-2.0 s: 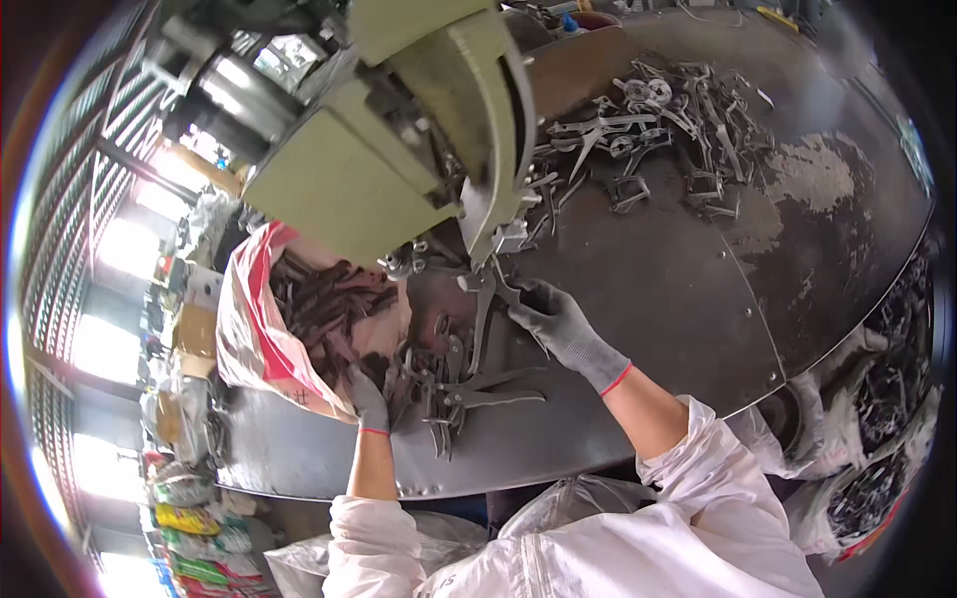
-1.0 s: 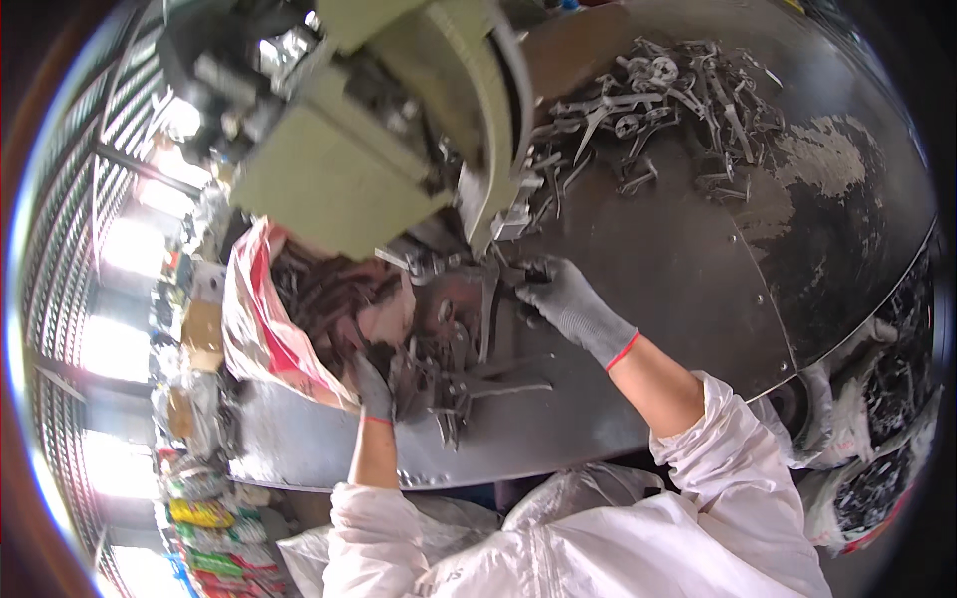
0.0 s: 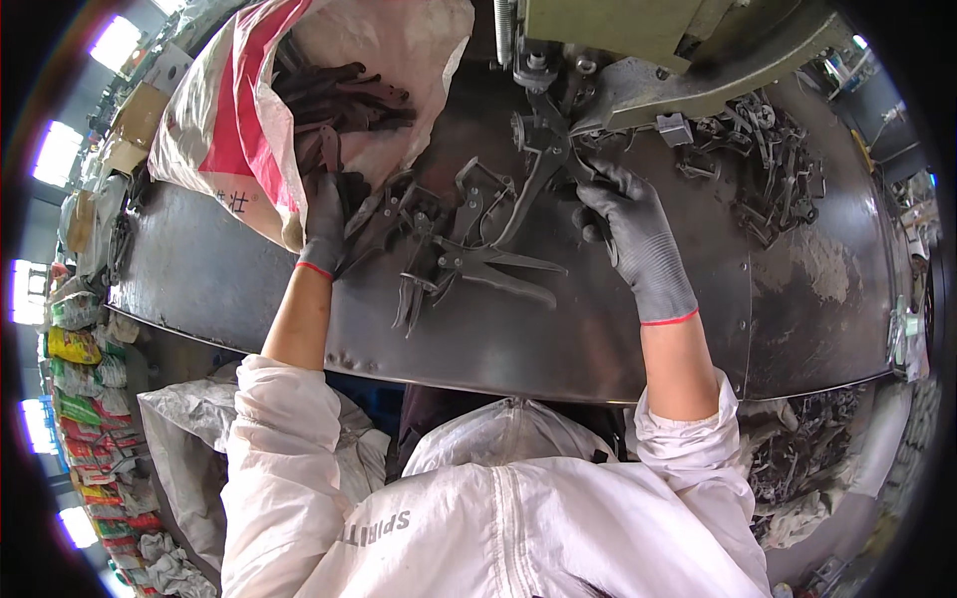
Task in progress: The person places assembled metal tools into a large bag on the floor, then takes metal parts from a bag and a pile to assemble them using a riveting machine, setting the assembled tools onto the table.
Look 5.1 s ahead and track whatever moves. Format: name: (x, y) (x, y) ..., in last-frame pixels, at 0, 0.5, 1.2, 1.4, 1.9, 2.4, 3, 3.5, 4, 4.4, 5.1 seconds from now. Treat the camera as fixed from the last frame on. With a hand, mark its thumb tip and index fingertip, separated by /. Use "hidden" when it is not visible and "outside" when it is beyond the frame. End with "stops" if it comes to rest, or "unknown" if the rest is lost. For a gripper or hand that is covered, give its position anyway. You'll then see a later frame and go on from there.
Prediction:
left hand: (331, 174)/(356, 173) (333, 171)/(351, 171) (331, 172)/(349, 171) (332, 171)/(350, 171) (335, 170)/(355, 171) (324, 176)/(333, 173) (330, 171)/(340, 171) (325, 176)/(333, 173) (328, 175)/(335, 174) (333, 173)/(344, 173) (331, 171)/(343, 172)
right hand: (584, 187)/(582, 162) (578, 205)/(578, 185) (575, 208)/(576, 183) (576, 207)/(577, 184) (586, 206)/(582, 185) (592, 208)/(591, 191) stops

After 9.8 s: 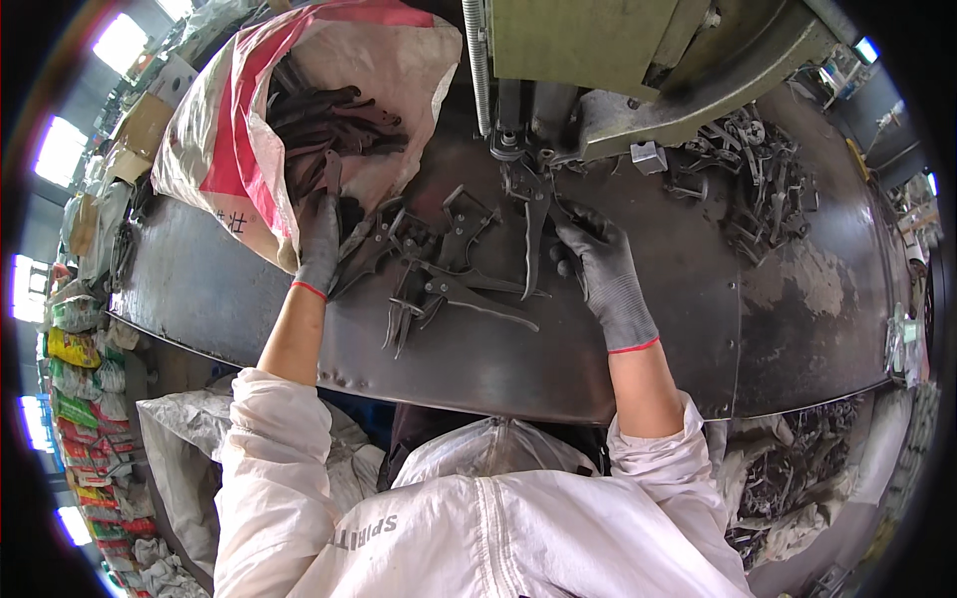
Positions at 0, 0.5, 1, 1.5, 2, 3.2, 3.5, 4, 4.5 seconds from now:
metal plier tool: (537, 196) (536, 198) (539, 187) hidden hidden (405, 241) stops
curved metal lever handle: (332, 176) (338, 176) (351, 159) (572, 204) (525, 187) (511, 224) (515, 220) (527, 246) hidden
metal plier tool: hidden hidden hidden hidden (577, 182) (540, 185) (537, 171) (536, 194) (545, 234)
curved metal lever handle: hidden hidden hidden hidden hidden hidden hidden (376, 105) (516, 231)
left hand: (328, 197)/(331, 194) (332, 196)/(337, 190) (346, 192)/(365, 194) (523, 223)/(532, 215) (502, 221)/(509, 200) (387, 133)/(390, 115) (363, 144)/(368, 118) (379, 112)/(373, 101) (499, 242)/(496, 240)
right hand: (563, 227)/(562, 210) (566, 227)/(562, 214) (545, 228)/(550, 199) (692, 122)/(685, 109) (593, 192)/(584, 180) (565, 215)/(559, 197) (568, 218)/(562, 196) (557, 224)/(551, 215) (548, 221)/(545, 190)

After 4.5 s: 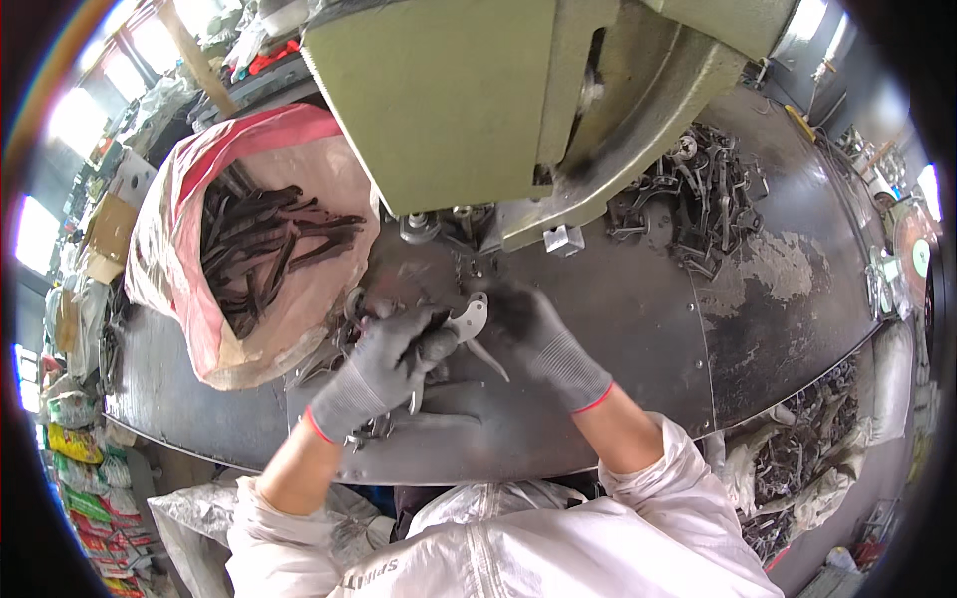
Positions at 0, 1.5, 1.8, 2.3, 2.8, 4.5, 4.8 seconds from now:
metal plier tool: (476, 341) (391, 353) stops
curved metal lever handle: (461, 323) (458, 257) (464, 301) (468, 307) (481, 324) hidden hidden
metal plier tool: hidden (474, 254) (478, 255) (473, 257) (481, 274) (410, 329) (410, 329)
curved metal lever handle: hidden hidden hidden (356, 226) (370, 271) (459, 303) (455, 306)
left hand: (445, 339)/(445, 334) (465, 275)/(457, 271) (443, 267)/(431, 267) (341, 238)/(345, 218) (377, 290)/(358, 262) (374, 230)/(369, 221) (320, 248)/(317, 231)
right hand: (494, 298)/(487, 267) (506, 283)/(500, 255) (510, 292)/(507, 269) (510, 287)/(505, 265) (508, 302)/(506, 285) (507, 288)/(503, 268) (503, 289)/(498, 265)

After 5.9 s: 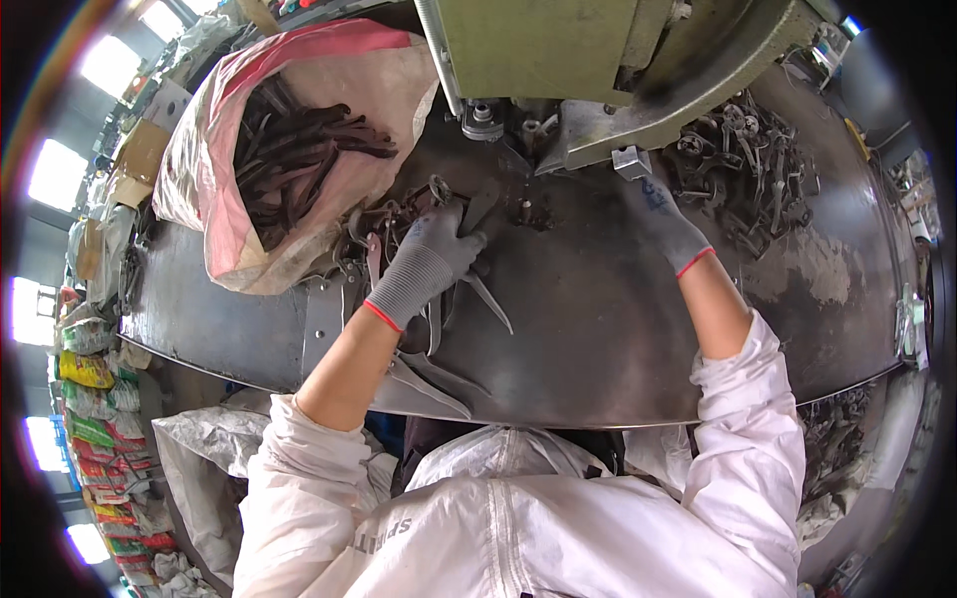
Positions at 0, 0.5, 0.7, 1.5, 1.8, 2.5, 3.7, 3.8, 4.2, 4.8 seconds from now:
curved metal lever handle: (477, 211) (501, 193) (500, 192) (506, 231) (498, 234) (493, 241) hidden hidden hidden hidden
metal plier tool: hidden (537, 196) (522, 191) (508, 192) (507, 197) (512, 201) (429, 294) stops
curved metal lever handle: hidden hidden hidden hidden hidden (415, 182) (503, 184) (512, 187) (501, 233) (531, 254)
metal plier tool: hidden hidden hidden hidden hidden hidden (529, 179) (532, 177) (528, 189) (532, 202)
left hand: (478, 238)/(465, 229) (486, 216)/(493, 198) (499, 204)/(504, 198) (442, 187)/(444, 177) (280, 194)/(286, 173) (433, 221)/(420, 205) (482, 213)/(513, 188) (483, 215)/(512, 194) (453, 164)/(443, 166) (329, 160)/(315, 157)
right hand: (610, 190)/(600, 167) (567, 209)/(565, 187) (558, 216)/(554, 189) (557, 224)/(556, 202) (554, 223)/(552, 200) (546, 236)/(548, 214) (547, 208)/(545, 189) (547, 212)/(546, 188) (553, 219)/(551, 204) (555, 230)/(552, 214)

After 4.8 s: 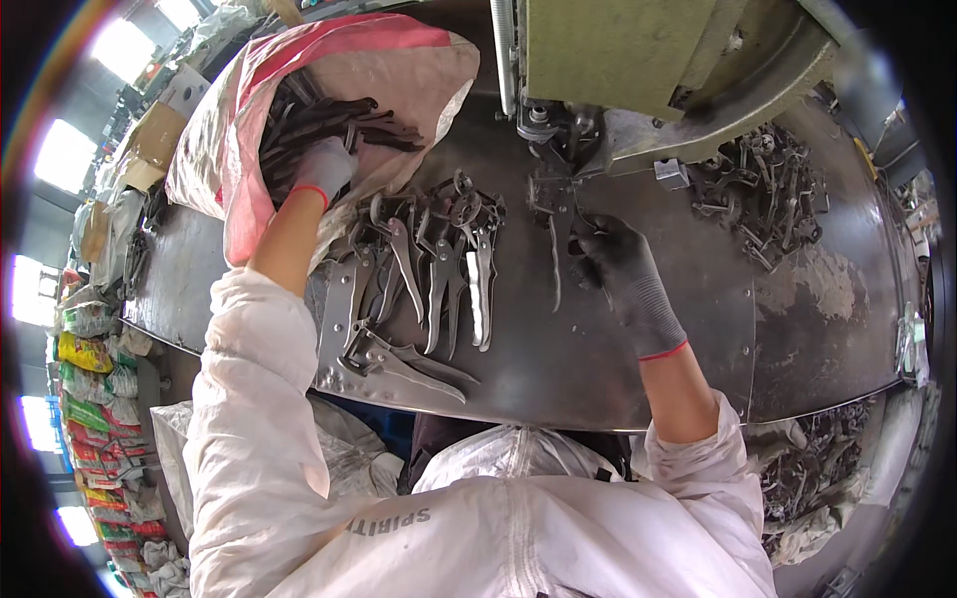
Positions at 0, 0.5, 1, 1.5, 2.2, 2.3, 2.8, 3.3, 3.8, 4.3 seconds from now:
curved metal lever handle: (559, 257) (510, 229) hidden hidden hidden hidden hidden hidden hidden hidden
metal plier tool: (562, 206) (545, 194) (488, 250) (488, 250) (488, 250) (488, 250) (488, 250) (488, 250) hidden hidden
curved metal lever handle: (350, 142) (371, 126) (520, 245) (502, 216) (534, 189) (535, 188) (534, 232) (552, 257) hidden hidden
metal plier tool: hidden hidden hidden (786, 202) (567, 188) (562, 186) (558, 193) (554, 204) (555, 244) (458, 265)
curved metal lever handle: hidden hidden hidden hidden hidden hidden hidden (317, 154) (571, 222) (508, 224)
left hand: (356, 151)/(341, 147) (354, 150)/(365, 131) (513, 261)/(514, 246) (507, 222)/(504, 221) (537, 203)/(538, 192) (536, 215)/(539, 198) (367, 142)/(351, 133) (313, 164)/(315, 157) (559, 241)/(554, 231) (509, 230)/(512, 229)
right hand: (585, 235)/(581, 219) (567, 233)/(564, 215) (769, 202)/(778, 182) (769, 207)/(781, 202) (586, 204)/(582, 192) (579, 210)/(575, 197) (581, 222)/(577, 208) (580, 231)/(573, 221) (576, 236)/(573, 219) (748, 220)/(746, 210)

